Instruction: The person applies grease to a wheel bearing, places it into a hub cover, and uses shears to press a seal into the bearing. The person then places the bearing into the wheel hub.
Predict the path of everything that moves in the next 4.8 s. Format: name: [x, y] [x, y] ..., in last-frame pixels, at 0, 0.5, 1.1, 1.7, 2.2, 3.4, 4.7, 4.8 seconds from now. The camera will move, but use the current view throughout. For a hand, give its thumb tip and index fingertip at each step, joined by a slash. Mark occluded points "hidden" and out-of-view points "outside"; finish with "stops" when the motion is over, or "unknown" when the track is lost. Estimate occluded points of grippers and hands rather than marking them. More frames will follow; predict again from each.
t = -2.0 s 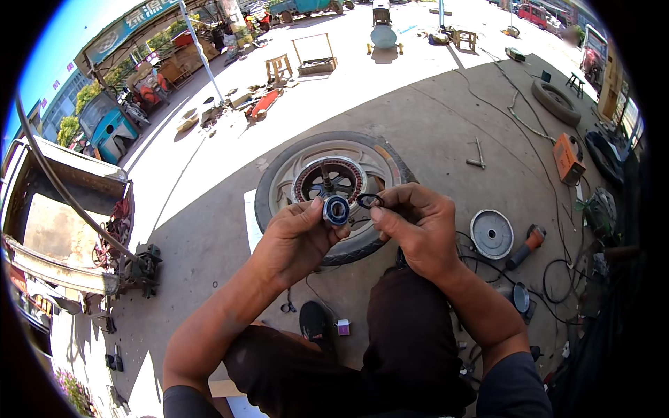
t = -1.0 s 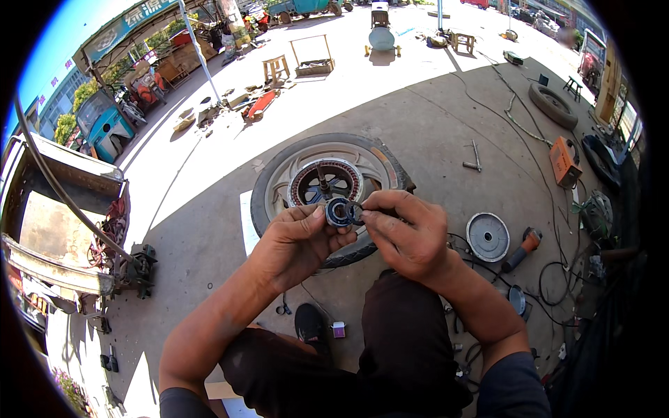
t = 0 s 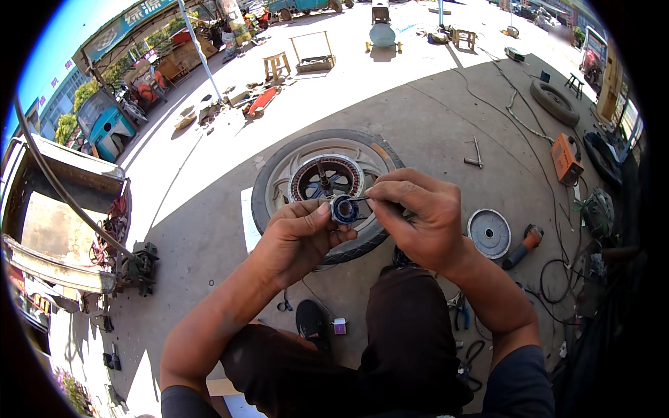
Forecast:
black bearing seal ring: [358, 200] [355, 214] [350, 220] [370, 201] [370, 204] [351, 218] stops
left hand: [326, 202]/[344, 207] [324, 201]/[343, 207] [325, 201]/[345, 202] [313, 189]/[335, 199] [324, 207]/[344, 201] [323, 203]/[343, 201] [333, 206]/[345, 200] [334, 207]/[345, 199]
right hand: [379, 203]/[376, 193] [379, 221]/[373, 210] [367, 230]/[366, 221] [380, 213]/[381, 206] [380, 213]/[383, 204] [370, 230]/[368, 222] [363, 227]/[367, 222] [360, 228]/[364, 223]

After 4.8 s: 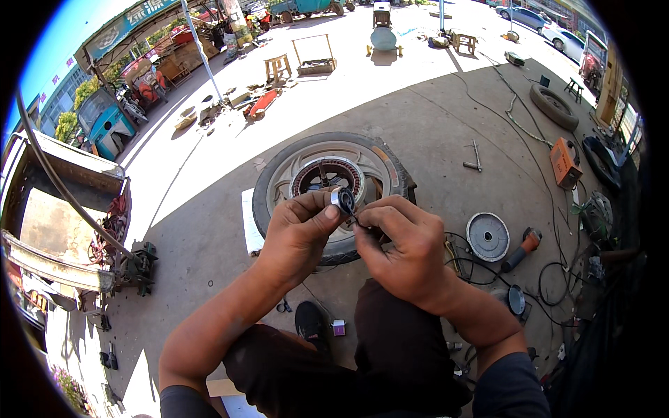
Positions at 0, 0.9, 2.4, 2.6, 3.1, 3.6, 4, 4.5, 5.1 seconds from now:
black bearing seal ring: [351, 214] [358, 194] [349, 223] [354, 223] [364, 199] [360, 207] [366, 204] [357, 216] [366, 195]
left hand: [338, 207]/[348, 200] [323, 209]/[340, 206] [324, 202]/[344, 204] [323, 201]/[338, 205] [324, 200]/[346, 204] [323, 201]/[343, 208] [323, 195]/[338, 213] stops
right hand: [363, 228]/[367, 223] [376, 203]/[380, 196] [372, 232]/[372, 227] [378, 234]/[372, 223] [381, 206]/[384, 201] [384, 219]/[380, 210] [381, 212]/[387, 207] [378, 224]/[381, 222] [375, 207]/[377, 203]

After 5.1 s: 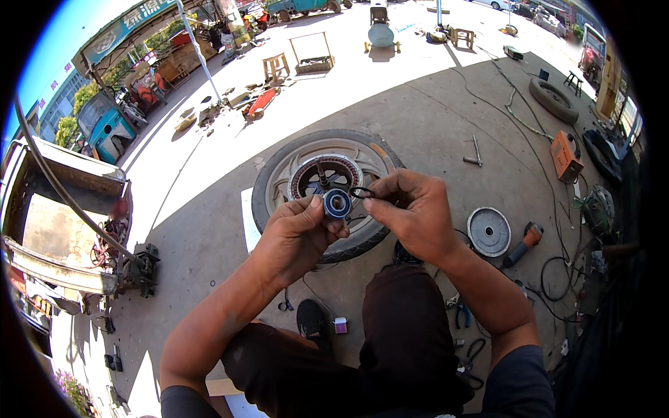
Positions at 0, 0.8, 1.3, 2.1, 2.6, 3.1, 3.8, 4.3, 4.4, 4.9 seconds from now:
black bearing seal ring: [362, 192] [346, 212] [343, 191] [342, 197] [342, 199] [337, 198] [344, 201] [344, 204] stops
left hand: [317, 194]/[332, 210] [316, 190]/[328, 195] [316, 197]/[328, 193] [323, 202]/[333, 196] [327, 204]/[336, 200] [317, 200]/[333, 196] [324, 205]/[334, 200] [329, 215]/[333, 209] stops
right hand: [371, 204]/[373, 200] [354, 223]/[358, 221] [360, 199]/[364, 196] [356, 210]/[360, 205] [361, 211]/[362, 209] [359, 205]/[356, 198] [356, 204]/[350, 216] [354, 210]/[350, 214] [353, 211]/[349, 215] [349, 214]/[348, 217]

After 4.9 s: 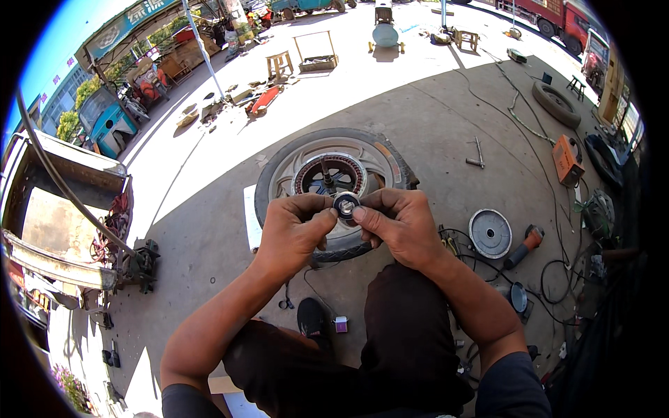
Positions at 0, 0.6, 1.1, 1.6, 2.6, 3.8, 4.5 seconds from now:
metal wheel bearing: [347, 206] [350, 206] [351, 207] [350, 208] [360, 227] [354, 207] [353, 228]
black bearing seal ring: [347, 206] [350, 206] [351, 207] [350, 208] [360, 227] [354, 207] [353, 228]
left hand: [336, 212]/[339, 212] [337, 212]/[339, 213] [338, 213]/[341, 212] [339, 216]/[340, 214] [344, 232]/[346, 227] [342, 216]/[342, 213] [337, 226]/[340, 212]
right hand: [356, 212]/[354, 215] [363, 215]/[358, 218] [363, 216]/[359, 218] [366, 214]/[361, 213] [374, 220]/[368, 208] [366, 218]/[360, 207] [367, 236]/[359, 224]

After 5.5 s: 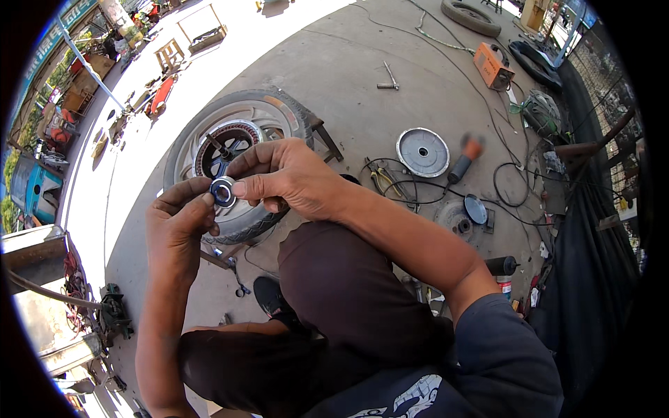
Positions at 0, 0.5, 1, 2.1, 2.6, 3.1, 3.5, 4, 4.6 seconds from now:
metal wheel bearing: [223, 191] [338, 138] [472, 125] [357, 129] [293, 151] [283, 162] [282, 169] [287, 167] [295, 171]
round silver hub cover: [422, 153] [422, 153] [422, 153] [422, 153] [422, 153] [423, 154] [428, 124] [427, 135] [419, 129]
left hand: [211, 198]/[212, 185] [203, 192]/[212, 184] [229, 194]/[244, 190] [366, 154]/[365, 116] [307, 158]/[300, 152] [294, 166]/[289, 161] [290, 172]/[288, 168] [294, 168]/[292, 169] [304, 173]/[301, 173]
right hand: [237, 190]/[231, 178] [355, 138]/[347, 134] [484, 130]/[477, 130] [379, 119]/[352, 120] [404, 165]/[402, 172] [431, 167]/[432, 172] [445, 140]/[446, 137] [445, 146]/[448, 146] [432, 153]/[430, 152]

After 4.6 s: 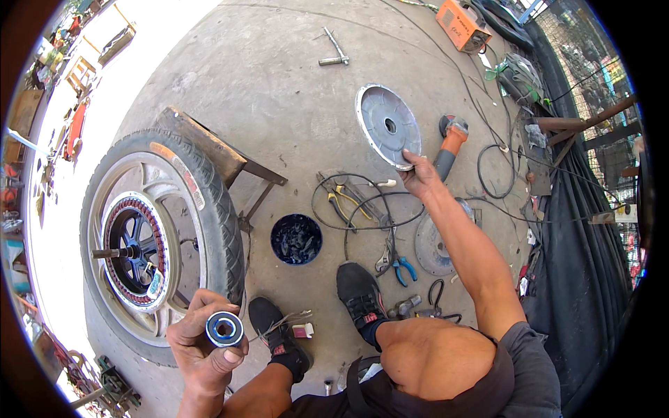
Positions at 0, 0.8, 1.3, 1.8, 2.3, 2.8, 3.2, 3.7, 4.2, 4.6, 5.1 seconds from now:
metal wheel bearing: [225, 329] [229, 325] [238, 321] [239, 319] [243, 305] [259, 299] [267, 299] [372, 151] [374, 147] stops
round silver hub cover: [388, 126] [371, 147] stops
left hand: [240, 354]/[234, 306] [246, 351]/[239, 307] [253, 348]/[245, 303] [255, 344]/[248, 305] [266, 328]/[247, 287] [288, 318]/[255, 274] [291, 316]/[259, 275] [282, 329]/[238, 271] [272, 324]/[236, 274] [274, 325]/[239, 276] [283, 345]/[267, 312]
right hand: [404, 151]/[401, 148] [390, 160]/[392, 162] [390, 163]/[381, 149] [386, 162]/[373, 151] [341, 181]/[338, 184] [285, 292]/[259, 301] [290, 289]/[263, 296] [369, 154]/[369, 154] [377, 151]/[378, 149] [377, 150]/[378, 148] [407, 190]/[415, 196]

